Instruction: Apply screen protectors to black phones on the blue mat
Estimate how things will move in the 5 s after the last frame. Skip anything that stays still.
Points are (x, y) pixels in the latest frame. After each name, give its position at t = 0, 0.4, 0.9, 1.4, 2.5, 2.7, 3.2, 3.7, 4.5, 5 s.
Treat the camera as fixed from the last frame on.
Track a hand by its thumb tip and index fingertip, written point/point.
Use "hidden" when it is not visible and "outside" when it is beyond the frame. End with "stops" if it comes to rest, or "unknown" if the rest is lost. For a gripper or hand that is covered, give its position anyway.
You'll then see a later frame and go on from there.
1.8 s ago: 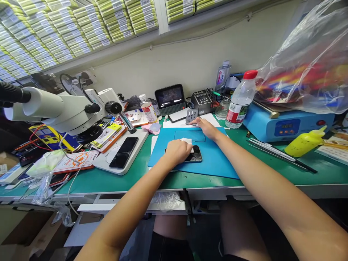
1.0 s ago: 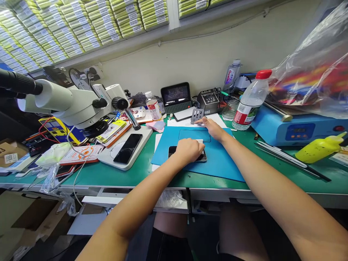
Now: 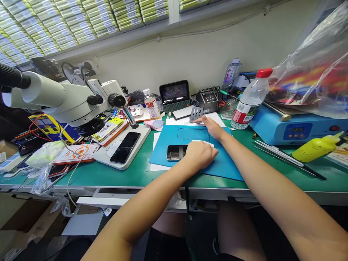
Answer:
white cleaning cloth: (207, 145) (176, 145) (200, 148) (175, 143) hidden hidden hidden (165, 132) stops
clear glass screen protector: (194, 135) (194, 135) (194, 135) (194, 135) (188, 132) (186, 133) (184, 139) (189, 149) (188, 153) (188, 153)
left hand: (211, 149)/(205, 154) (177, 150)/(175, 156) (206, 156)/(200, 160) (175, 149)/(173, 155) (167, 129)/(167, 124) (179, 143)/(175, 122) (178, 147)/(175, 133) (181, 155)/(178, 140) (180, 162)/(179, 143) (172, 160)/(174, 145)
right hand: (203, 114)/(192, 123) (203, 115)/(192, 124) (203, 115)/(192, 124) (201, 115)/(191, 124) (188, 136)/(185, 126) (186, 138)/(181, 126) (185, 147)/(178, 128) (200, 157)/(191, 137) (199, 160)/(193, 144) (200, 161)/(191, 144)

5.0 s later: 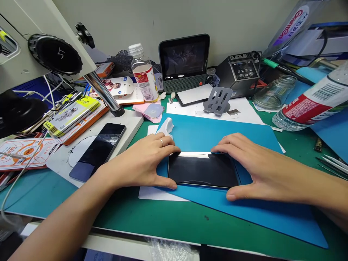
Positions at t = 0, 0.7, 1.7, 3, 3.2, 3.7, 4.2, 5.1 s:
right hand: (229, 193)/(211, 155) (232, 197)/(213, 158) (233, 191)/(212, 156) (236, 194)/(211, 154) (235, 193)/(209, 154) (238, 209)/(204, 157) (230, 219)/(197, 162) (249, 224)/(208, 175)

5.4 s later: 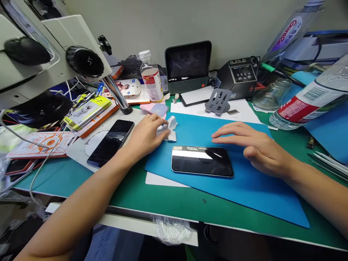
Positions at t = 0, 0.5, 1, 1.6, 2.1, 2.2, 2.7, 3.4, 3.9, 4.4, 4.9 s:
white cleaning cloth: (170, 129) (178, 154) (216, 157) (179, 158) (175, 155) (167, 156) (193, 156) (184, 156) (170, 153) (170, 147) (176, 146)
left hand: (169, 130)/(168, 125) (172, 161)/(174, 143) (251, 212)/(229, 158) (216, 205)/(196, 158) (209, 192)/(191, 154) (196, 187)/(182, 153) (237, 194)/(208, 152) (228, 193)/(198, 151) (196, 177)/(184, 151) (177, 164)/(179, 152) (185, 156)/(188, 150)
right hand: (250, 152)/(215, 144) (253, 124)/(222, 129) (265, 123)/(224, 128) (244, 126)/(219, 125) (236, 126)/(221, 123) (237, 126)/(221, 123) (238, 126)/(222, 124) (238, 126)/(223, 125) (240, 125)/(223, 123) stops

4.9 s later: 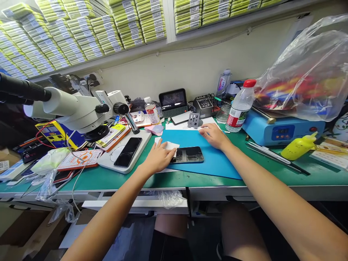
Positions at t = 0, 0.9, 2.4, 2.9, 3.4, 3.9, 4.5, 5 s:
white cleaning cloth: (169, 147) (169, 151) (164, 152) (164, 153) (165, 152) (164, 152) (174, 155) (174, 154)
left hand: (174, 151)/(177, 150) (170, 160)/(174, 155) (171, 152)/(164, 151) (171, 153)/(163, 152) (171, 153)/(162, 152) (171, 153)/(163, 152) (177, 159)/(168, 158) (176, 159)/(167, 158)

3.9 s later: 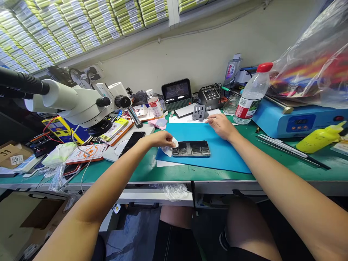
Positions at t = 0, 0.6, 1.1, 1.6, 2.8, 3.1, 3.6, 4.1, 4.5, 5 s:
white cleaning cloth: (169, 146) (179, 149) (179, 149) (180, 148) (183, 143) (184, 141) (185, 138) (184, 136) (187, 139) (201, 146)
left hand: (176, 147)/(167, 146) (182, 153)/(172, 152) (181, 153)/(172, 152) (181, 153)/(172, 152) (184, 147)/(176, 145) (184, 146)/(176, 145) (185, 141)/(180, 141) (185, 140)/(180, 141) (189, 141)/(180, 143) (205, 150)/(195, 151)

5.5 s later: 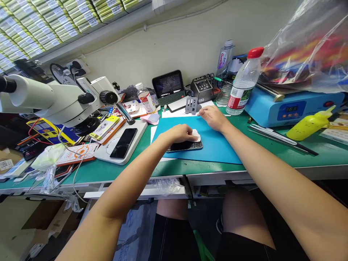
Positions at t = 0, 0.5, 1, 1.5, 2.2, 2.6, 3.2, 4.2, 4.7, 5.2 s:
white cleaning cloth: (195, 136) (199, 138) (200, 137) (199, 137) (196, 144) (190, 142) (193, 141) (194, 132) (197, 132) (200, 141)
left hand: (200, 139)/(190, 141) (200, 140)/(192, 142) (201, 141)/(193, 143) (199, 139)/(192, 142) (198, 148)/(188, 150) (193, 147)/(180, 148) (197, 146)/(187, 146) (196, 135)/(188, 136) (199, 134)/(192, 136) (201, 143)/(194, 147)

